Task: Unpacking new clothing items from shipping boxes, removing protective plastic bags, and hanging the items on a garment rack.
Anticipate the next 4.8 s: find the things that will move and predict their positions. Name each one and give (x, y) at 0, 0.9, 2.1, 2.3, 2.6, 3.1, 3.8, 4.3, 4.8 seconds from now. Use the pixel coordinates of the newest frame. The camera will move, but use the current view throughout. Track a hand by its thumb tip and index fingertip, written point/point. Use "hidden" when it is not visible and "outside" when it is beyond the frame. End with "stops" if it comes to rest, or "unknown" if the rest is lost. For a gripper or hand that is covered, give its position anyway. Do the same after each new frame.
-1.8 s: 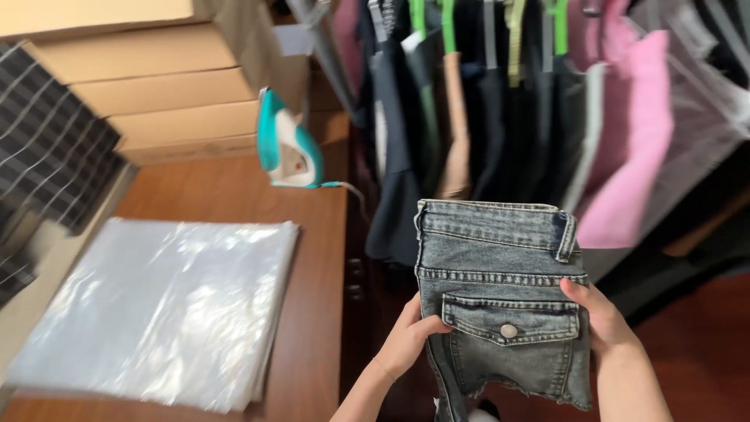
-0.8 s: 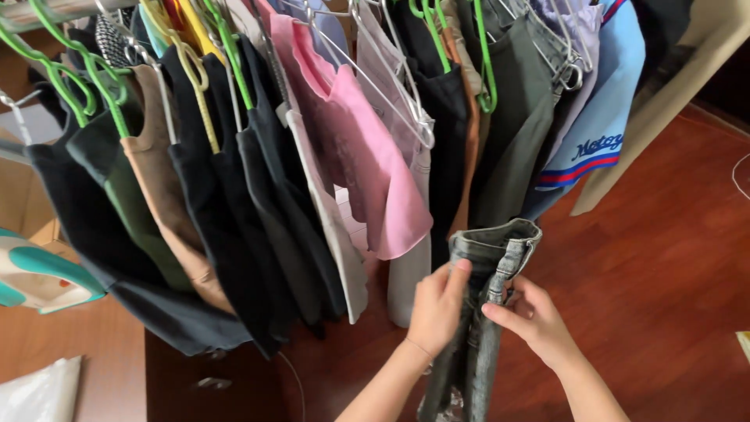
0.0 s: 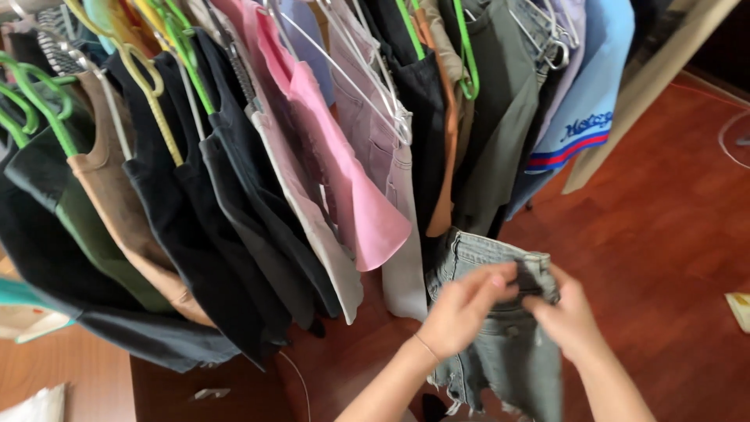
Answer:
gray denim shorts: (502, 328) (470, 314) (282, 323) (305, 321) (337, 306) (346, 295) (331, 327) (341, 317) (336, 297)
white wire hanger: (357, 76) (357, 76) (357, 23) (412, 78) (504, 231) (509, 326) (465, 374) (431, 335) (403, 284)
left hand: (496, 277)/(510, 270) (357, 276)/(347, 267) (292, 257)/(291, 264) (325, 254)/(326, 257) (356, 236)/(359, 238) (342, 199)/(359, 206) (347, 238)/(373, 250) (278, 230)/(309, 235) (247, 211)/(271, 211)
right hand: (526, 303)/(518, 268) (573, 296)/(580, 281) (400, 73)/(393, 79) (451, 125)/(453, 131) (599, 317)/(592, 313) (584, 421)/(577, 418) (455, 311)/(463, 268) (444, 290)/(442, 287) (532, 323)/(516, 311)

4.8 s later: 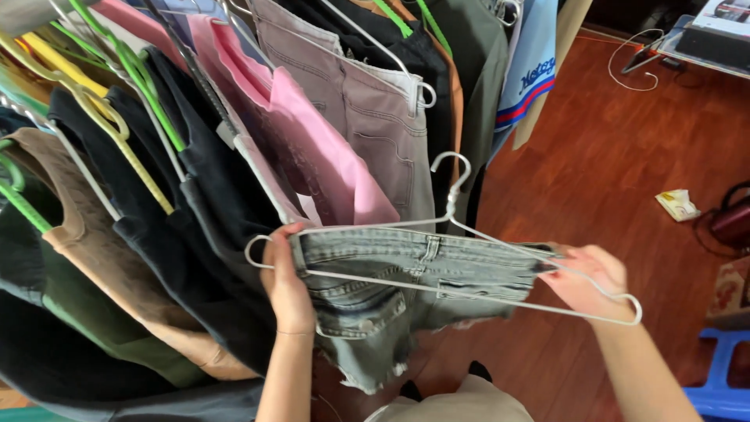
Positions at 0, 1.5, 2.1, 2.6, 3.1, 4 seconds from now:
gray denim shorts: (393, 293) (415, 291) (466, 319) (469, 276) (442, 267) (322, 121)
white wire hanger: (445, 260) (422, 250) (495, 291) (481, 270) (423, 203) (312, 65)
left hand: (279, 234)/(301, 227) (226, 273)/(254, 263) (345, 233)/(377, 232) (371, 223)/(368, 237) (341, 150)/(330, 121) (304, 138)/(243, 92)
right hand: (573, 255)/(553, 250) (570, 267)/(594, 275) (546, 286)/(524, 287) (511, 275)/(496, 287) (411, 172)/(395, 166) (289, 29)/(281, 35)

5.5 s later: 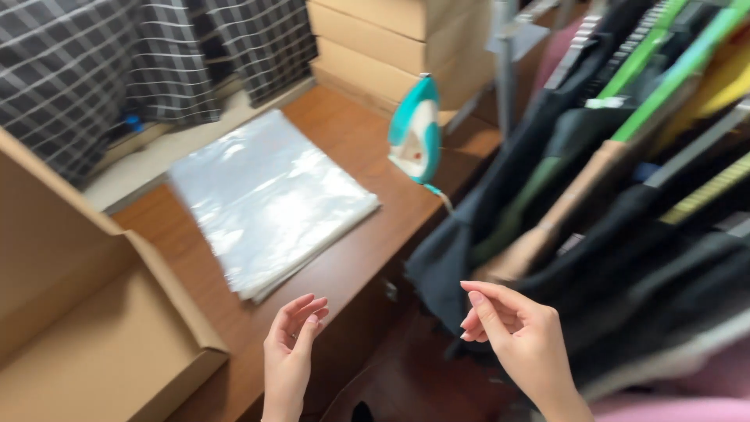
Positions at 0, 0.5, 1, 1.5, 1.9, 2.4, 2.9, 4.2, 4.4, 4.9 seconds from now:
brown cardboard mailer box: (82, 322) (82, 322) (82, 322) (82, 322) (57, 324) (43, 338) (86, 358) (111, 370) (64, 362) outside
left hand: (312, 317)/(315, 298) (124, 343)/(126, 326) outside outside outside outside outside outside outside outside
right hand: (474, 300)/(459, 290) (312, 262)/(304, 259) (223, 276)/(219, 279) (174, 308)/(162, 271) (174, 298)/(156, 267) (166, 299)/(158, 267) (185, 279)/(183, 266) (238, 289)/(243, 301) (206, 261)/(197, 251) (99, 232)/(82, 237)

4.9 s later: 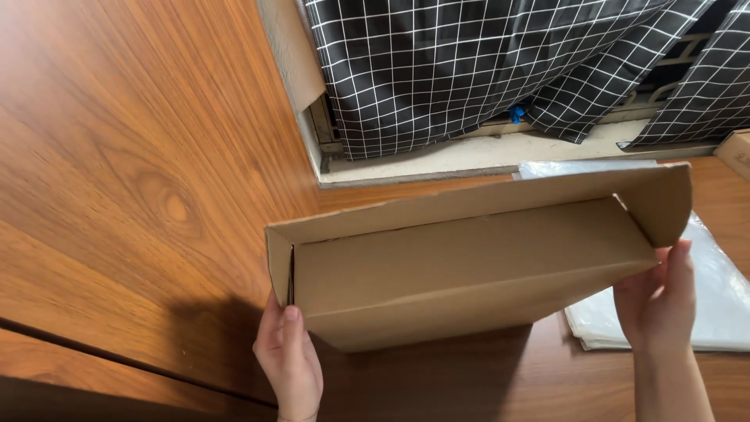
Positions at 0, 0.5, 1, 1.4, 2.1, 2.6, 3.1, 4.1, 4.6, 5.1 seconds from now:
brown cardboard mailer box: (463, 270) (455, 260) (455, 265) (453, 261) (505, 366) outside outside outside outside outside
left hand: (292, 307)/(289, 274) (283, 269)/(270, 231) (279, 221)/(297, 203) (297, 262)/(303, 232) (295, 409)/(291, 329) outside outside unknown
right hand: (686, 239)/(637, 227) (705, 197)/(649, 165) (690, 165)/(630, 150) (627, 211)/(612, 200) (728, 366)/(676, 282) outside/(636, 416) outside outside outside outside

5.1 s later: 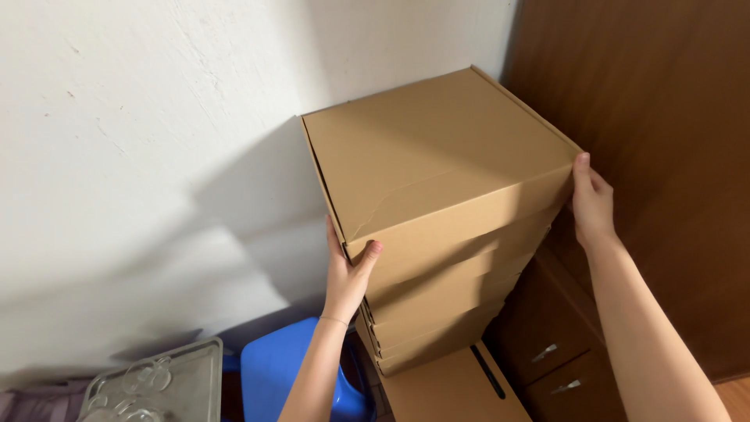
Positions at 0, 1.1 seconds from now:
brown cardboard mailer box: (436, 164) (421, 169)
left hand: (375, 243)/(328, 217) (380, 320)/(342, 288)
right hand: (584, 154)/(562, 163) (619, 305)/(611, 288)

